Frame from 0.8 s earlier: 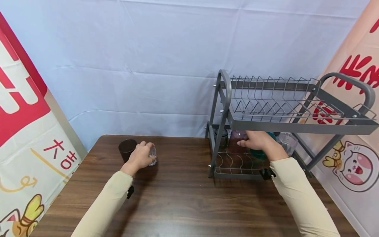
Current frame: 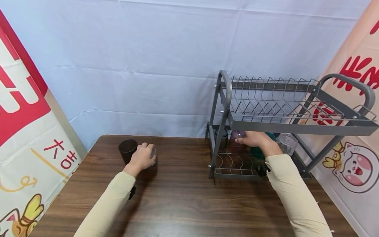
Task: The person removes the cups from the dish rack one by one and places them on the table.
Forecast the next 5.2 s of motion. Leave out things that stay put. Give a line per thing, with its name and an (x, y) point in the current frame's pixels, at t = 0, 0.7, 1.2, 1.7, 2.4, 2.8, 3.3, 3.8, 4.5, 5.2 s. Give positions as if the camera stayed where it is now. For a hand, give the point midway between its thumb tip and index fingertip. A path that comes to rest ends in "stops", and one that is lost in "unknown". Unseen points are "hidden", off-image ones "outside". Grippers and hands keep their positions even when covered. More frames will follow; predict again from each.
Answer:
small clear glass: (152, 156) (151, 156) (151, 155) (149, 156) (144, 157) stops
translucent pink cup: (237, 140) (237, 140) (236, 140) (236, 140) (238, 140) (240, 145) (240, 149) (238, 158) (236, 161) (231, 165)
left hand: (159, 151) (159, 152) (159, 156) (159, 158) (158, 157) (161, 164) (170, 168) (178, 167) (186, 168) (196, 172)
right hand: (240, 130) (239, 131) (238, 133) (238, 133) (240, 131) (242, 138) (241, 144) (240, 149) (238, 156) (235, 160)

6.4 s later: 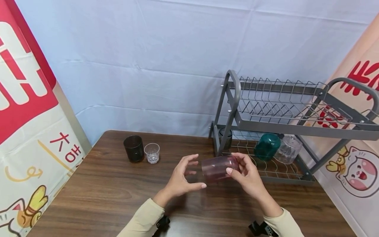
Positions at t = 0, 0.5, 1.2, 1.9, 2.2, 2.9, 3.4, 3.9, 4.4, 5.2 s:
translucent pink cup: (220, 168) (217, 170) (211, 170) (207, 168) (201, 169) (189, 165) (184, 165) (180, 165) (176, 163) (173, 158)
left hand: (206, 169) (207, 170) (207, 171) (204, 169) (200, 167) (192, 163) (190, 162) (186, 161) (183, 158) (181, 153)
right hand: (234, 162) (233, 163) (227, 164) (226, 164) (224, 168) (230, 173) (231, 170) (230, 162) (230, 159) (229, 152)

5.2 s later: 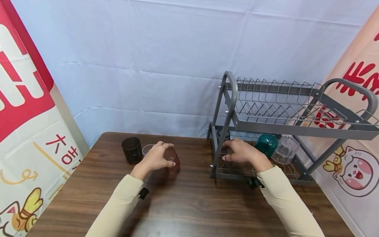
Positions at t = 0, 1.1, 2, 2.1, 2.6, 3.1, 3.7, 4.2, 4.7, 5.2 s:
smoky gray glass: (223, 138) (223, 138) (222, 137) (222, 137) (222, 137) (221, 137) (223, 137) (224, 138) (227, 143) (230, 149)
left hand: (179, 154) (178, 150) (178, 147) (178, 147) (178, 146) (179, 146) (178, 143) (177, 146) (178, 154) (180, 162)
right hand: (227, 152) (229, 144) (223, 134) (223, 133) (222, 134) (221, 134) (220, 132) (224, 133) (229, 139) (231, 145)

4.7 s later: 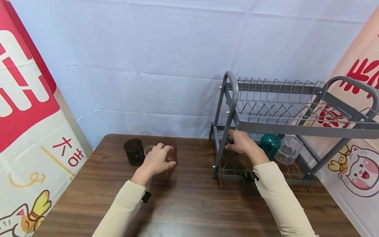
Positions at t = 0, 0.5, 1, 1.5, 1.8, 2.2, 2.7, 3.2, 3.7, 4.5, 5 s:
smoky gray glass: (229, 144) (231, 150) (231, 156) (231, 160) (231, 163) (230, 166) (228, 170) (221, 173) (212, 174) (207, 174) (206, 174)
left hand: (179, 156) (181, 163) (183, 167) (186, 171) (191, 172) (194, 172) (200, 176) (202, 175) (202, 173) stops
right hand: (231, 139) (232, 146) (232, 149) (232, 153) (233, 155) (231, 158) (230, 164) (226, 167) (221, 168) stops

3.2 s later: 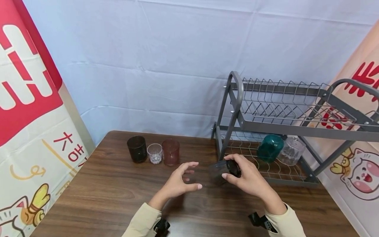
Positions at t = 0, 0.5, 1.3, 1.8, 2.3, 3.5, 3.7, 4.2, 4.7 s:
smoky gray glass: (224, 172) (214, 172) (210, 172) (209, 172) (206, 173) (185, 170) (181, 171) (173, 171) (164, 171)
left hand: (204, 174) (205, 171) (205, 169) (206, 170) (206, 172) (191, 166) (188, 167) (181, 167) (173, 167)
right hand: (229, 166) (224, 167) (221, 169) (221, 167) (221, 170) (232, 178) (235, 177) (239, 173) (243, 169)

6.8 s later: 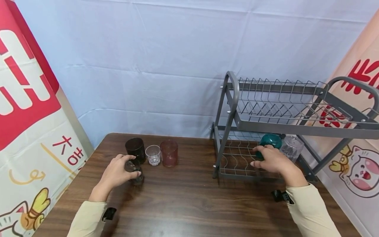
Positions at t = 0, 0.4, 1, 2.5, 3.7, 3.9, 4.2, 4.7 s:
smoky gray glass: (134, 172) (131, 169) (128, 168) stops
teal cup: (269, 145) (269, 145) (269, 145) (267, 147) (266, 147) (267, 147) (265, 149) (261, 152)
left hand: (142, 164) (139, 163) (136, 161) (135, 162) (135, 160) (135, 159) (137, 159) (141, 161)
right hand: (255, 156) (258, 150) (262, 146) (267, 141) (268, 137) (268, 136) (266, 139) (264, 143)

